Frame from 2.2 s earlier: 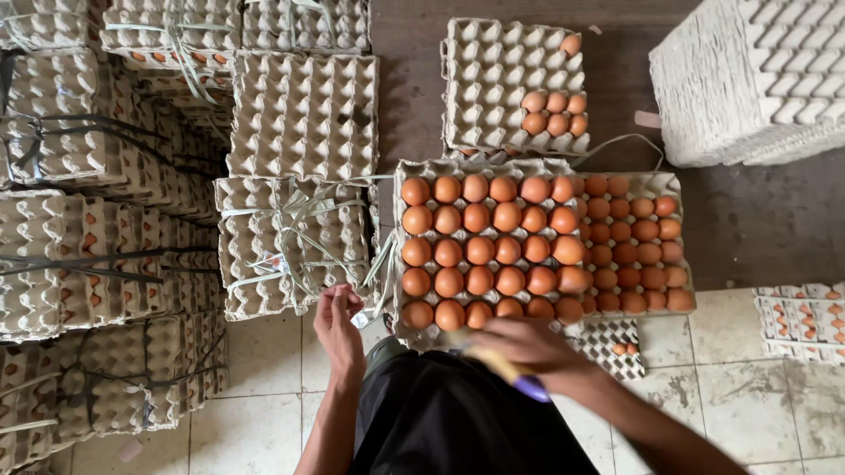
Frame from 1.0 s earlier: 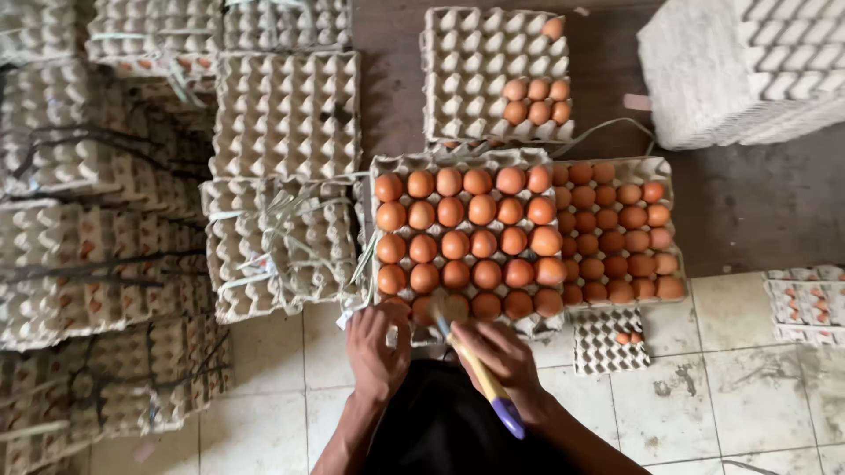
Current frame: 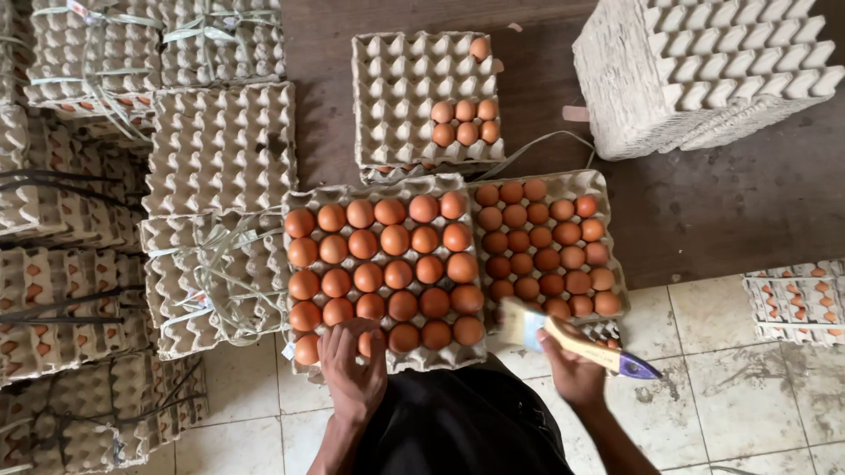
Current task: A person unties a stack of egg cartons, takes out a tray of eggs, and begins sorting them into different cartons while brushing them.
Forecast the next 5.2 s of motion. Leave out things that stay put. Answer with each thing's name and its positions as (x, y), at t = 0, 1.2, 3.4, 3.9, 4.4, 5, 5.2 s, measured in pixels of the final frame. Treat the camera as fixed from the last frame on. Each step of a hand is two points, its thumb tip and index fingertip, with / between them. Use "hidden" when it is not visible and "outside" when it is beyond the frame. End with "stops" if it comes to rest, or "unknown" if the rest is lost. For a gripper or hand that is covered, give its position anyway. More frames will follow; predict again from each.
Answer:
paintbrush with purple-tipped wooden handle: (576, 342) (640, 251) stops
tall stack of empty egg trays: (700, 77) (700, 77) (700, 77) (700, 77) (697, 54) (700, 42) (712, 40)
empty cardboard egg tray: (742, 53) (742, 53) (742, 53) (742, 53) (723, 31) (705, 38) (707, 43)
pair of brown eggs: (488, 120) (488, 120) (515, 116) (567, 180) stops
left hand: (375, 338)/(378, 337) (459, 325)/(462, 317) unknown
right hand: (546, 348)/(550, 329) (684, 125)/(690, 114) (515, 119)/(514, 112) (586, 180)/(593, 162) (653, 128)/(657, 123) (681, 160)/(674, 112) (682, 156)/(671, 123)

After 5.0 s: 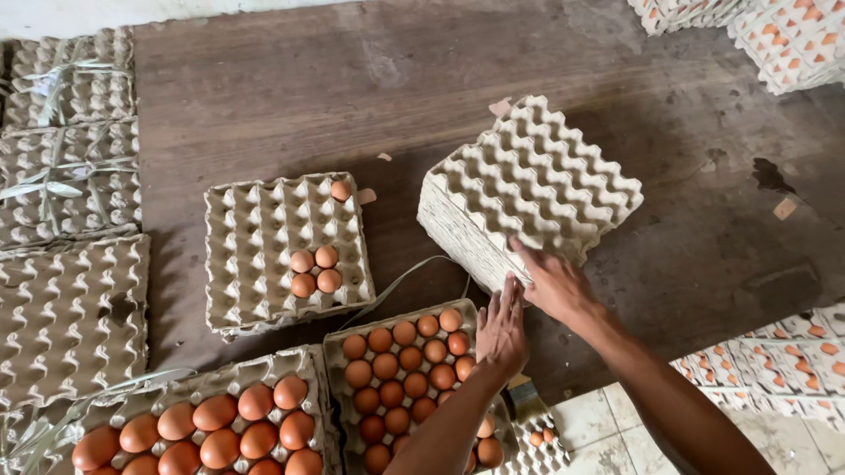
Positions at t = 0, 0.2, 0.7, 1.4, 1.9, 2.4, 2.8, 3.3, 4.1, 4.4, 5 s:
left hand: (519, 340)/(520, 296) (546, 337)/(527, 283) (533, 334)/(519, 293) (531, 295)/(536, 294) (544, 298)/(550, 309) (539, 295)/(542, 306) (506, 273)/(501, 272) (499, 261)/(501, 266) (475, 245)/(474, 245) (481, 243)/(479, 245) (481, 248)/(467, 227)
right hand: (535, 298)/(521, 253) (536, 293)/(522, 259) (542, 287)/(535, 259) (543, 298)/(546, 296) (550, 292)/(546, 284) (557, 291)/(555, 282) (525, 278)/(529, 247) (523, 261)/(532, 257) (493, 253)/(500, 230) (500, 249)/(506, 245) (485, 243)/(501, 237)

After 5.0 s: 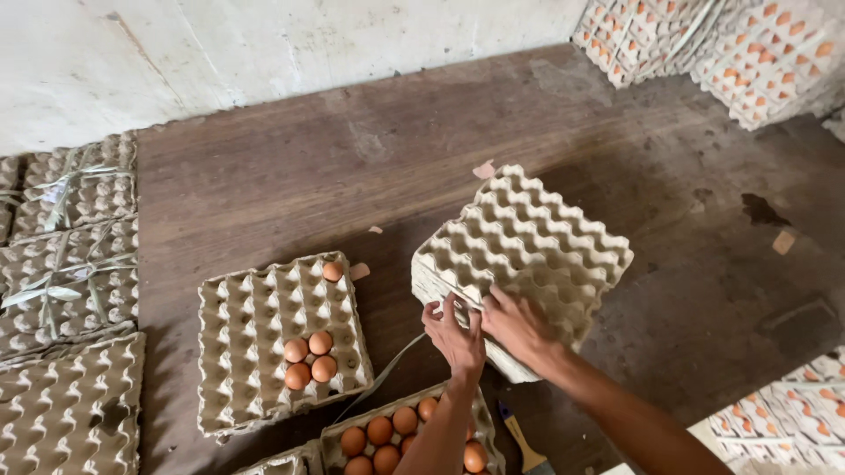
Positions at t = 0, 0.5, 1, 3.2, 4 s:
empty cardboard egg tray: (524, 256) (542, 216) (535, 264) (466, 462) outside
left hand: (472, 317)/(456, 296) (470, 320)/(461, 298) (456, 305)/(455, 294) outside outside
right hand: (474, 315)/(490, 305) (544, 278)/(523, 255) (510, 320)/(510, 298) outside outside

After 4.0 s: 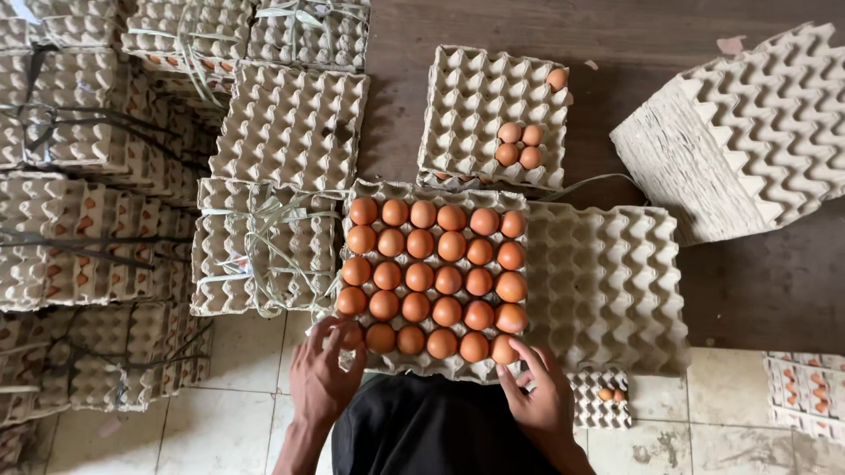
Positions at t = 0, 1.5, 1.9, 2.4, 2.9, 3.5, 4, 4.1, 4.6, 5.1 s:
handful of brown eggs: (379, 338) (389, 334) (458, 342) (573, 297) stops
handful of brown eggs: (474, 347) (451, 345) (603, 330) (600, 291) (627, 282) (607, 275) stops
handful of brown eggs: (393, 212) (393, 212) (393, 212) (393, 212) (393, 212) (393, 212) (404, 204) (379, 204) (358, 209) (388, 190)
handful of brown eggs: (483, 222) (483, 222) (483, 222) (483, 222) (483, 222) (483, 222) (502, 220) (472, 213) (454, 203) (449, 186)
left hand: (363, 352)/(354, 334) (422, 358)/(402, 329) (489, 363)/(456, 331) (588, 306)/(571, 281) (580, 276)/(589, 232) (492, 237)/(497, 209) (404, 187)/(419, 187) (389, 193)/(391, 186) (362, 209)/(362, 200) (389, 186)/(379, 166)
right hand: (506, 376)/(515, 351) (428, 362)/(443, 339) (573, 347)/(606, 322) (600, 298)/(608, 273) (622, 294)/(618, 269) (557, 243)/(549, 237) (498, 203)/(485, 201) (467, 210)/(460, 208) (448, 200)/(439, 194) (428, 215)/(441, 181)

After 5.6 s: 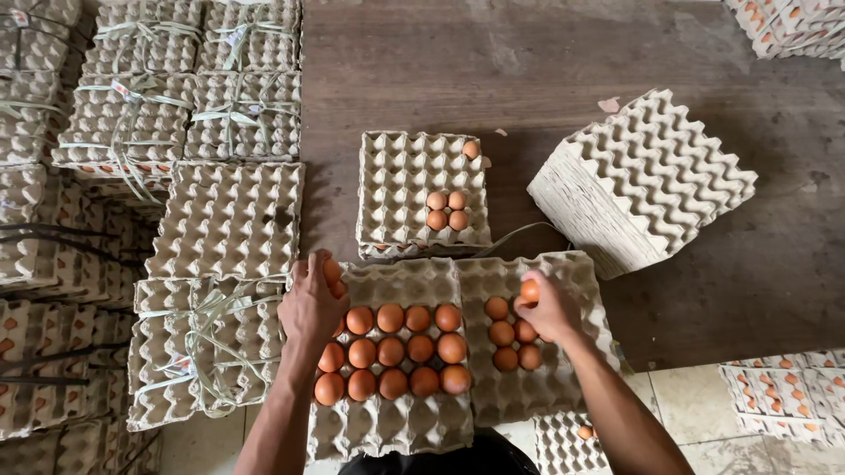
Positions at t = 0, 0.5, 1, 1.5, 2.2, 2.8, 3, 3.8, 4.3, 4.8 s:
handful of brown eggs: (330, 276) (448, 267) (506, 274) (503, 286) stops
handful of brown eggs: (529, 293) (544, 307) (539, 290) (537, 298) stops
handful of brown eggs: (359, 321) (359, 321) (359, 321) (359, 321) (359, 321) (295, 330) (291, 328) (287, 357) (497, 399) (549, 389)
handful of brown eggs: hidden hidden hidden (386, 329) (386, 329) (356, 327) (326, 323) (329, 350) (551, 390) (563, 387)
left hand: (342, 307)/(328, 268) (470, 288)/(448, 254) (517, 299)/(514, 273) (574, 343)/(575, 313) (376, 343)/(380, 327) (275, 319)/(288, 313) (302, 338)/(303, 314) (311, 375)/(285, 340) (506, 431)/(499, 384) (539, 394)/(526, 363)
right hand: (514, 317)/(523, 286) (539, 317)/(544, 307) (533, 296)/(534, 280) (618, 351)/(621, 341) (417, 341)/(407, 329) (345, 320)/(336, 316) (331, 338)/(318, 319) (340, 380)/(316, 338) (543, 400)/(560, 376) (566, 390)/(580, 370)

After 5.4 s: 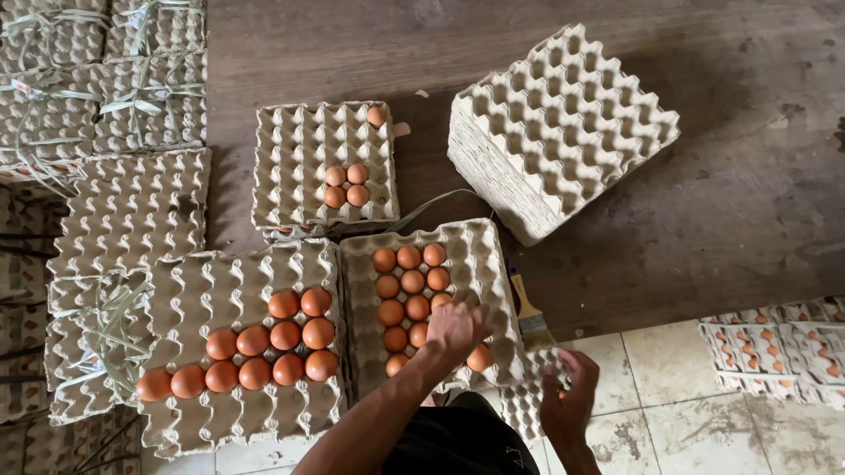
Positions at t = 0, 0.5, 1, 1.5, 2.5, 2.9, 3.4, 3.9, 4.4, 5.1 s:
handful of brown eggs: (456, 346) (438, 361) (399, 369) stops
handful of brown eggs: (188, 381) (188, 381) (181, 384) (137, 410) (225, 374) (226, 383) (365, 366) (391, 367) hidden hidden
handful of brown eggs: (243, 351) (243, 351) (238, 354) (225, 357) (223, 331) (457, 326) (502, 342) (515, 335) (489, 316) (454, 328)
left hand: (497, 327)/(490, 316) (422, 355)/(429, 343) (225, 400)/(225, 373) (108, 433)/(118, 417) (253, 396)/(226, 367) (250, 397)/(219, 373) (383, 398)/(378, 363) (381, 366)/(383, 347) (394, 337)/(382, 289) (292, 318)/(293, 301)
right hand: (551, 376)/(562, 362) (489, 360)/(487, 352) (231, 378)/(222, 370) (187, 364)/(191, 369) (234, 352)/(204, 329) (447, 351)/(459, 307) (509, 351)/(507, 324) (529, 306)/(518, 298) (492, 311)/(492, 295) (295, 316)/(293, 305)

